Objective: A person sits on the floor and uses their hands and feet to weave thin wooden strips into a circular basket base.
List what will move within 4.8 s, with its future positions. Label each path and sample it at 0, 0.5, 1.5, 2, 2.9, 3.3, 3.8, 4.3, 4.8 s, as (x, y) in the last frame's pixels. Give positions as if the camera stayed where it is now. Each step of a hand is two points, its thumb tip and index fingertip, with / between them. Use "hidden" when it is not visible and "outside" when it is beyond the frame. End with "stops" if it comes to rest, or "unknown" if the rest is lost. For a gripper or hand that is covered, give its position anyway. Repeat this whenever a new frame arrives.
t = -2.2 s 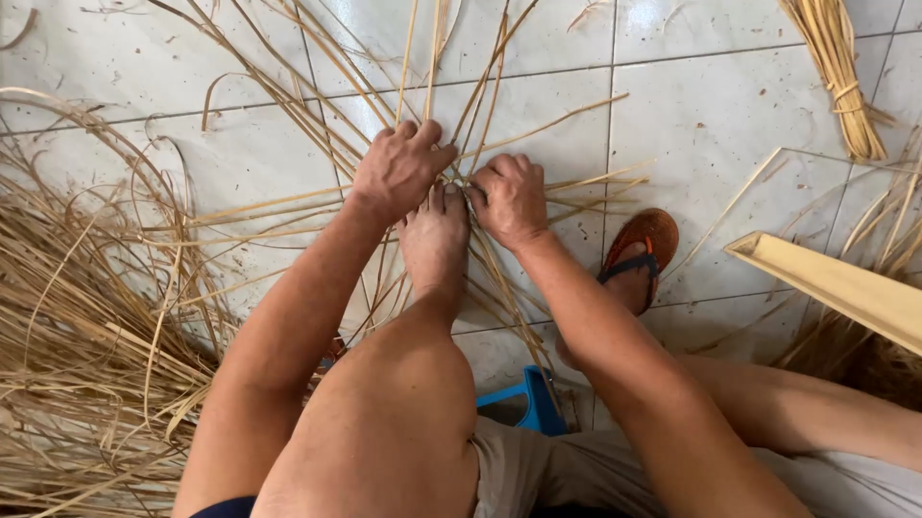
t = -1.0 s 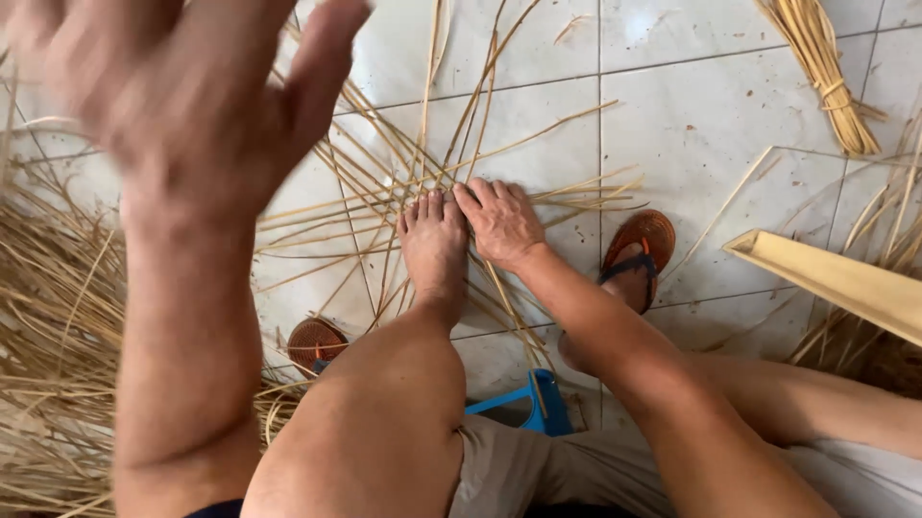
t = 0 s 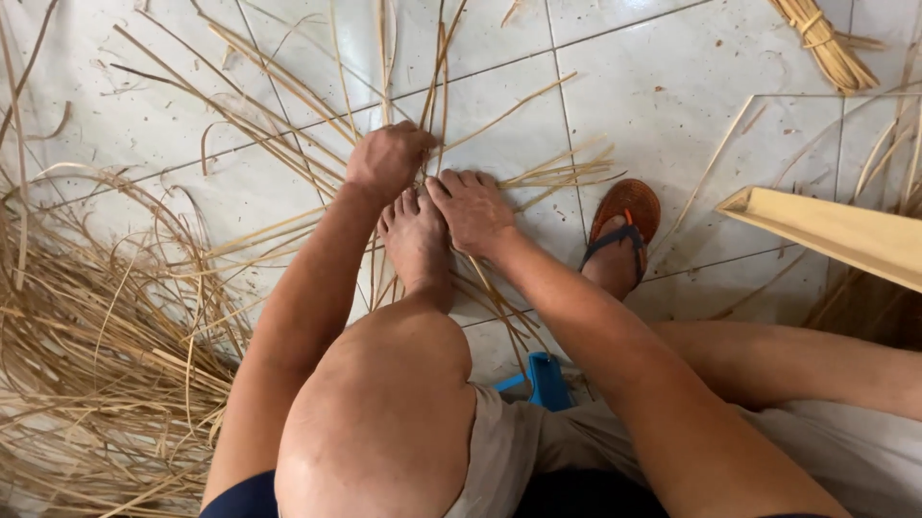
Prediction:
left hand: (422, 154)/(428, 150) (431, 153)/(432, 152) (427, 141)/(425, 144) (394, 173)/(394, 173) (396, 116)/(443, 88) (500, 140)/(455, 27) unknown

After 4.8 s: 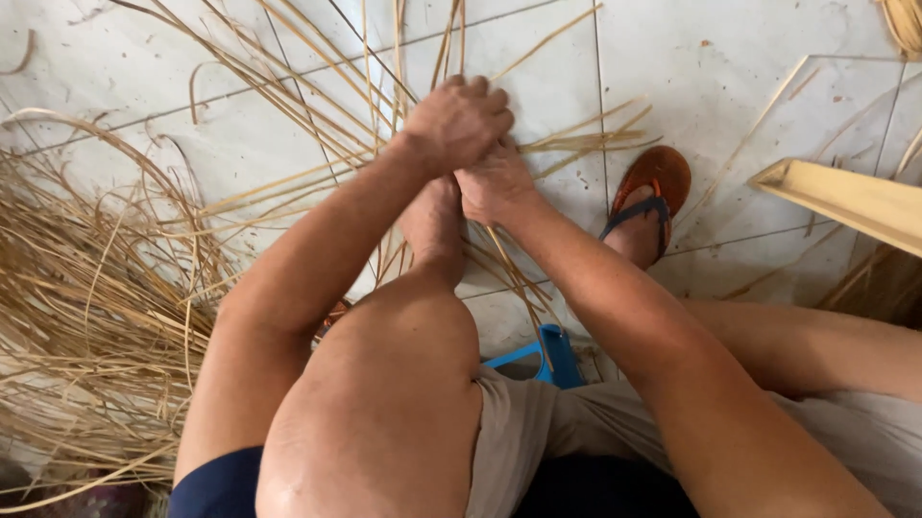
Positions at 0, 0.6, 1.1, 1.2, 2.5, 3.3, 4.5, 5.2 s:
left hand: (498, 128)/(495, 126) (404, 93)/(400, 108) (396, 105)/(389, 85) (403, 102)/(395, 91) (453, 55)/(448, 69) (418, 94)/(386, 94) (422, 102)/(416, 106) (411, 113)/(404, 110)

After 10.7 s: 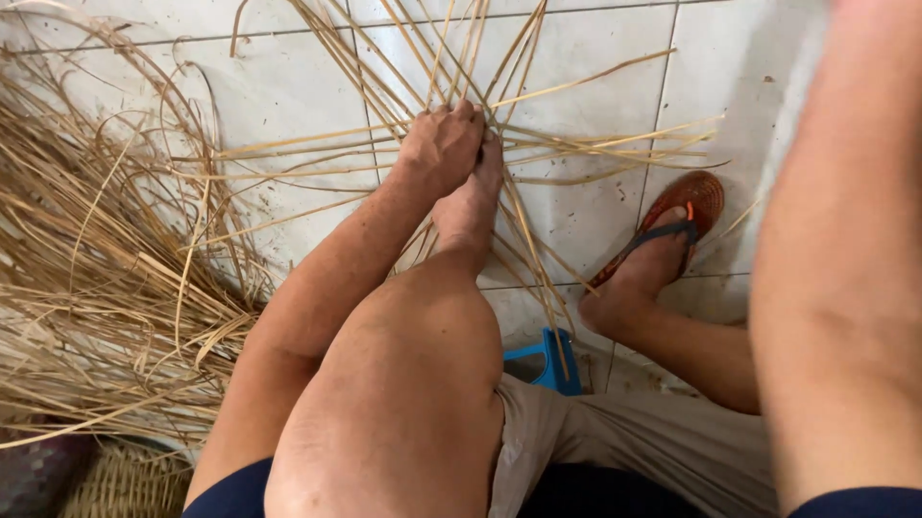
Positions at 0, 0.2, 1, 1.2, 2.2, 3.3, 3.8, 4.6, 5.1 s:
woven base of thin bamboo strips: (464, 135) (468, 131) (481, 125) (478, 124) (479, 123) (487, 119) (487, 117) (474, 123) (477, 123)
left hand: (473, 140)/(472, 117) (473, 142)/(473, 123) (462, 127)/(479, 106) (457, 122)/(477, 106) (475, 79)/(460, 86) (480, 50)/(482, 19) (482, 89)/(468, 92) (452, 35)/(452, 16) (480, 93)/(478, 79)

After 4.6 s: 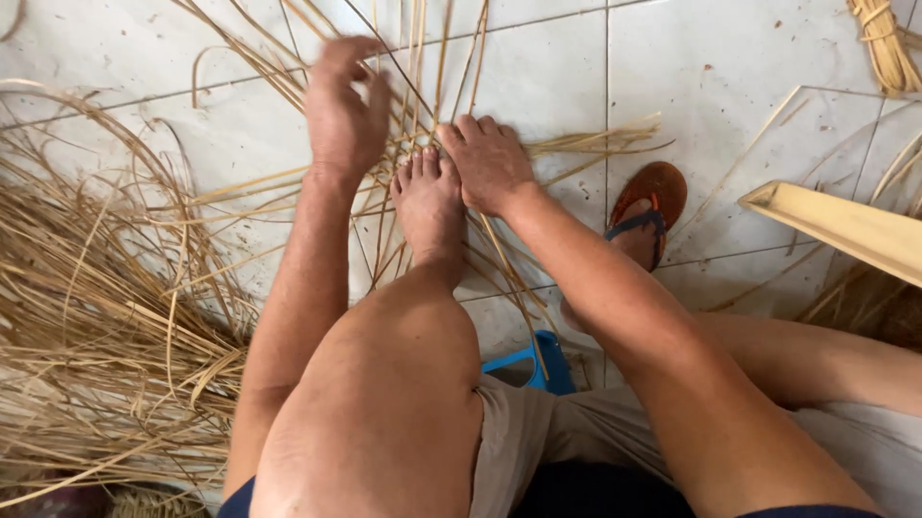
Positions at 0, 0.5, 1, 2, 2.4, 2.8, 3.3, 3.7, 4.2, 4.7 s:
left hand: (384, 68)/(380, 52) (429, 115)/(426, 103) (408, 118)/(407, 115) (404, 116)/(412, 107) (406, 113)/(399, 124) (413, 119)/(406, 117) (412, 116)/(408, 116) (409, 119)/(414, 116) (408, 117)/(411, 113) (405, 116)/(415, 106)
right hand: (460, 168)/(446, 132) (460, 168)/(443, 125) (454, 172)/(444, 129) (433, 101)/(431, 102) (444, 96)/(440, 104) (443, 109)/(428, 106) (444, 98)/(441, 104) (449, 107)/(436, 102) (456, 100)/(439, 100) (448, 107)/(447, 119)

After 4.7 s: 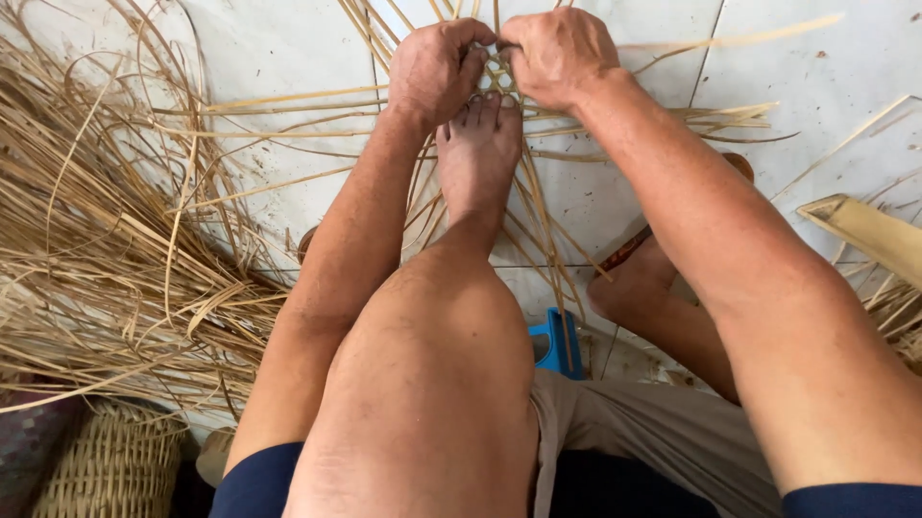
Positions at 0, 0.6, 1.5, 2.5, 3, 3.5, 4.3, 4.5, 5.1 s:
left hand: (478, 53)/(490, 42) (467, 52)/(472, 49) unknown
right hand: (525, 51)/(521, 65) (506, 65)/(506, 62) (519, 112)/(495, 51) (547, 102)/(502, 62) (546, 115)/(505, 60) (526, 124)/(491, 63) (530, 131)/(493, 54) (523, 124)/(495, 55) (510, 116)/(500, 52)

